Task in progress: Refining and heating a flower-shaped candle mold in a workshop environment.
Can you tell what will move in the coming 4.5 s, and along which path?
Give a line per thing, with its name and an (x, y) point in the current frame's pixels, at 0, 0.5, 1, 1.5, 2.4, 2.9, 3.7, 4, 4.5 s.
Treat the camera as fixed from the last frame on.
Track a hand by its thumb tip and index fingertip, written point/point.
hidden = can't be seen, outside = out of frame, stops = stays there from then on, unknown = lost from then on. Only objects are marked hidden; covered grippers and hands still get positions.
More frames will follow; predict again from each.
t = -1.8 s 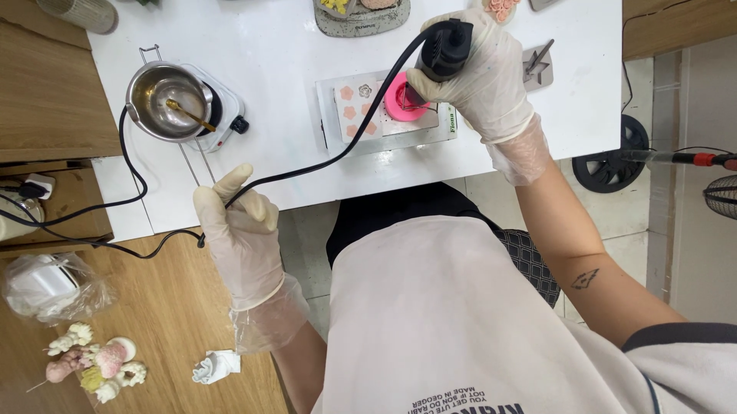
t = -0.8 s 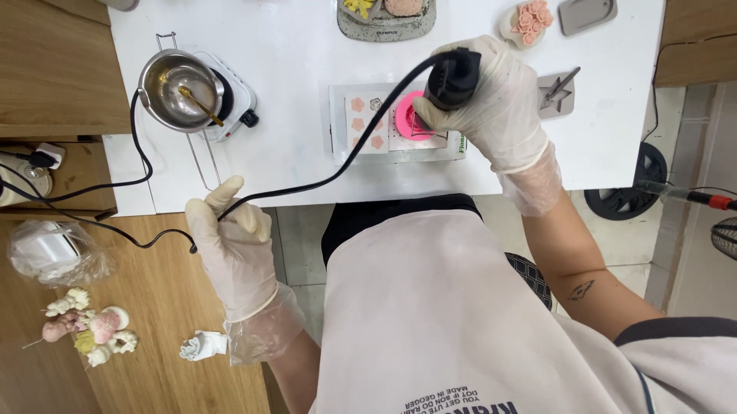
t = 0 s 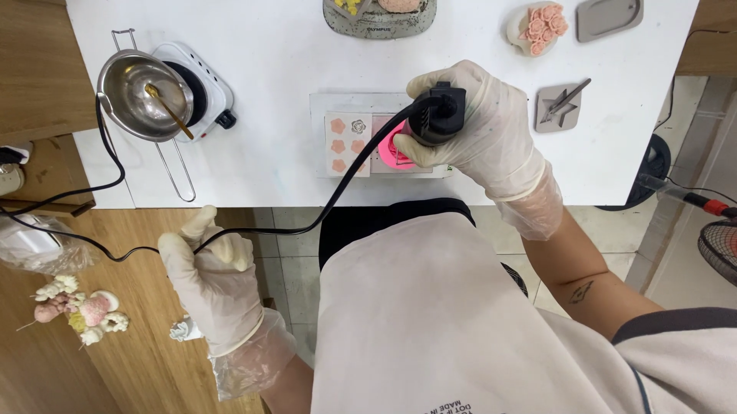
black heat gun with red nozzle: (435, 116) (432, 105) (436, 103) (443, 104) (437, 109) (435, 112) (426, 112) (424, 111) (420, 108)
left hand: (168, 243)/(214, 219) (172, 254)/(215, 223) (175, 250)/(217, 221) (169, 243)/(215, 217) (153, 244)/(205, 219) (149, 246)/(201, 219) (147, 247)/(200, 222) (147, 250)/(196, 224) (148, 247)/(197, 218)

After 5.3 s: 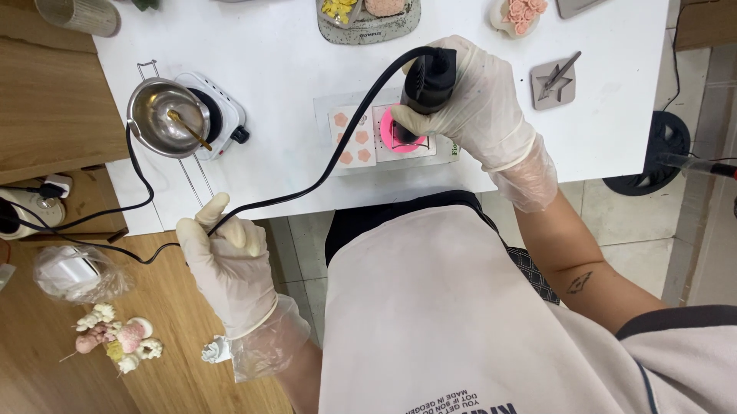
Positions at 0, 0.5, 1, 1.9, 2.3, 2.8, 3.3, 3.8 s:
black heat gun with red nozzle: (426, 85) (444, 119) (447, 193) (400, 190) (435, 203) (285, 220) (259, 245) (255, 232)
orange power strip: hidden hidden hidden (147, 213) (147, 213) (147, 213) (164, 174) (161, 183)
left hand: (182, 228)/(223, 201) (190, 219)/(230, 193) (198, 227)/(234, 202) (194, 251)/(226, 224) (231, 236)/(277, 211) (231, 291)/(279, 299) (176, 178)/(144, 157) (170, 161)/(152, 163)
right hand: (393, 111)/(418, 76) (408, 139)/(432, 96) (424, 207)/(440, 167) (414, 219)/(383, 208) (426, 219)/(417, 204) (293, 230)/(263, 220) (264, 255)/(235, 241) (265, 245)/(233, 230)

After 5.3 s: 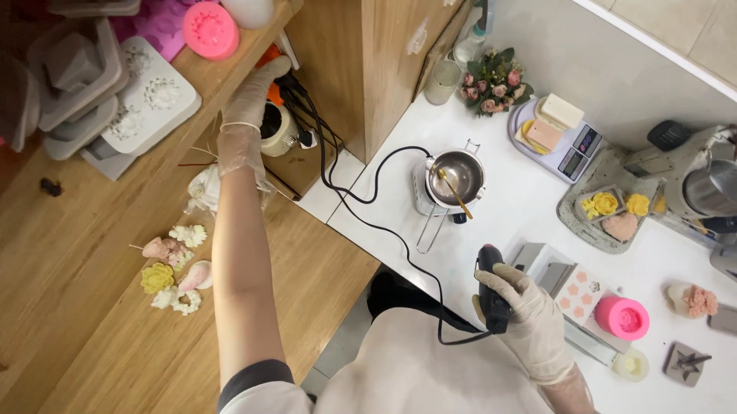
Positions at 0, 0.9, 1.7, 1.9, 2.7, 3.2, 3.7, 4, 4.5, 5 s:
black heat gun with red nozzle: (494, 289) (573, 358) (626, 397) (624, 396) (618, 388) (634, 373) (598, 368) (599, 368) (597, 365) (595, 364)
orange power strip: (272, 69) (329, 90) hidden hidden hidden hidden hidden hidden hidden hidden
flat white box with green lettering: (572, 305) (572, 305) (576, 310) (571, 311) (525, 286) stops
left hand: (286, 63)/(267, 55) (491, 221)/(489, 175) (533, 313)/(563, 254) (532, 312)/(554, 260) (495, 298)/(509, 248) (468, 313)/(475, 243) (459, 336)/(455, 286) (458, 333)/(435, 304) (461, 329)/(436, 311) (456, 332)/(433, 315)
right hand: (479, 303)/(481, 275) (537, 362)/(565, 348) (589, 400)/(624, 386) (587, 400)/(621, 386) (584, 386)/(622, 383) (601, 366)/(651, 365) (569, 369)/(605, 363) (565, 369)/(603, 362) (565, 365)/(601, 356) (566, 369)/(602, 365)

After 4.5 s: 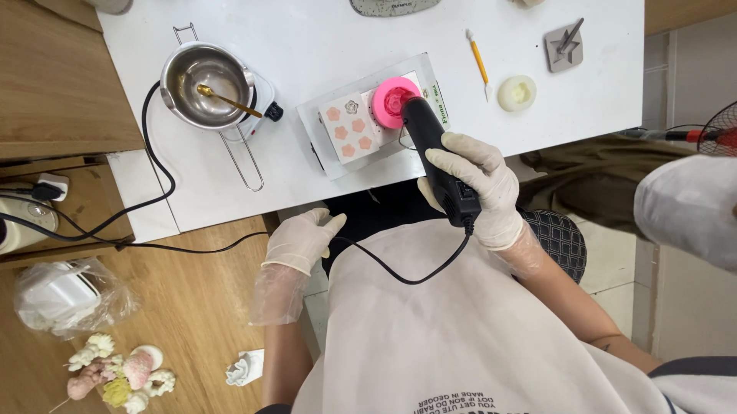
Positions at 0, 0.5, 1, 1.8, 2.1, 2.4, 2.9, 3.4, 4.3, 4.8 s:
black heat gun with red nozzle: (441, 162) (422, 154) (440, 137) (470, 99) (461, 107) (438, 102) (408, 117) (387, 123) (434, 141) (417, 190)
left hand: (342, 219)/(323, 216) (341, 226)/(324, 221) (348, 239)/(328, 237) (358, 241)/(337, 243) (359, 240)/(336, 241) (359, 241)/(336, 241) (356, 240)/(336, 241) (356, 232)/(337, 234) (354, 223)/(336, 216) (356, 230)/(340, 224)
right hand: (423, 182)/(431, 156) (429, 183)/(443, 160) (439, 201)/(447, 178) (446, 179)/(468, 147) (428, 182)/(442, 149) (400, 178)/(395, 133) (388, 191)/(363, 153) (378, 203)/(353, 161) (420, 194)/(436, 164) (416, 191)/(442, 156)

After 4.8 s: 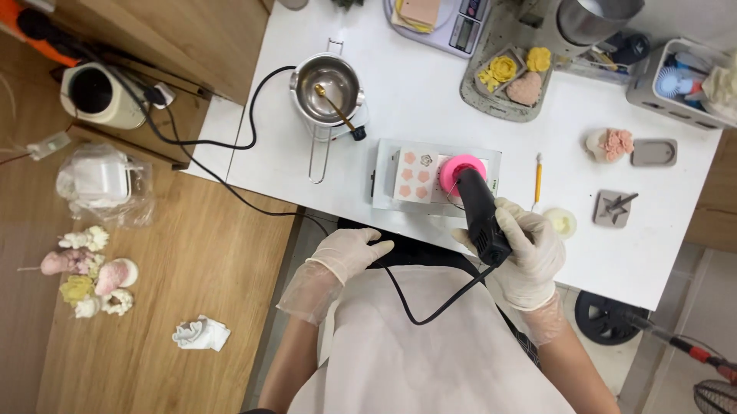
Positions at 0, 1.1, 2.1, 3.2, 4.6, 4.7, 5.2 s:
black heat gun with red nozzle: (483, 215) (279, 282) (265, 238) (246, 255) stops
round pink silicone mold: (462, 175) (462, 175) (462, 175) (462, 175) (572, 213) (573, 208) (531, 126)
left hand: (388, 245)/(373, 235) (282, 274)/(276, 270) (251, 276)/(241, 282) (313, 237)/(291, 225) (464, 281)/(442, 248) (463, 284)/(439, 252) (448, 286)/(420, 261)
right hand: (460, 233)/(499, 212) (279, 307)/(277, 304) (275, 273)/(262, 280) (401, 247)/(415, 225) (534, 228)/(590, 188) (537, 222)/(581, 184) (507, 153)/(524, 107)

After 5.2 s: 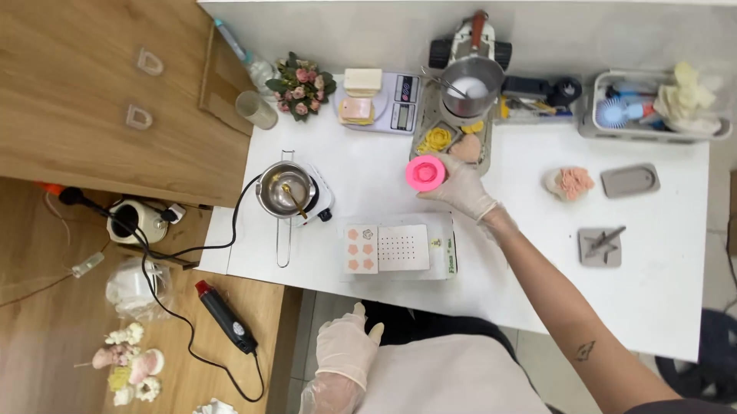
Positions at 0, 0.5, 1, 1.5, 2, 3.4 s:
round pink silicone mold: (425, 174) (359, 180) (350, 190) stops
left hand: (381, 328)/(358, 306) (382, 351)/(360, 340) (377, 342)/(354, 329) (356, 331)/(334, 320) (340, 324)/(321, 314) (278, 256)/(271, 237)
right hand: (420, 199)/(427, 158) (361, 197)/(363, 160) (390, 201)/(393, 168) (421, 214)/(420, 204) (343, 198)/(339, 186) (342, 271)/(337, 220)

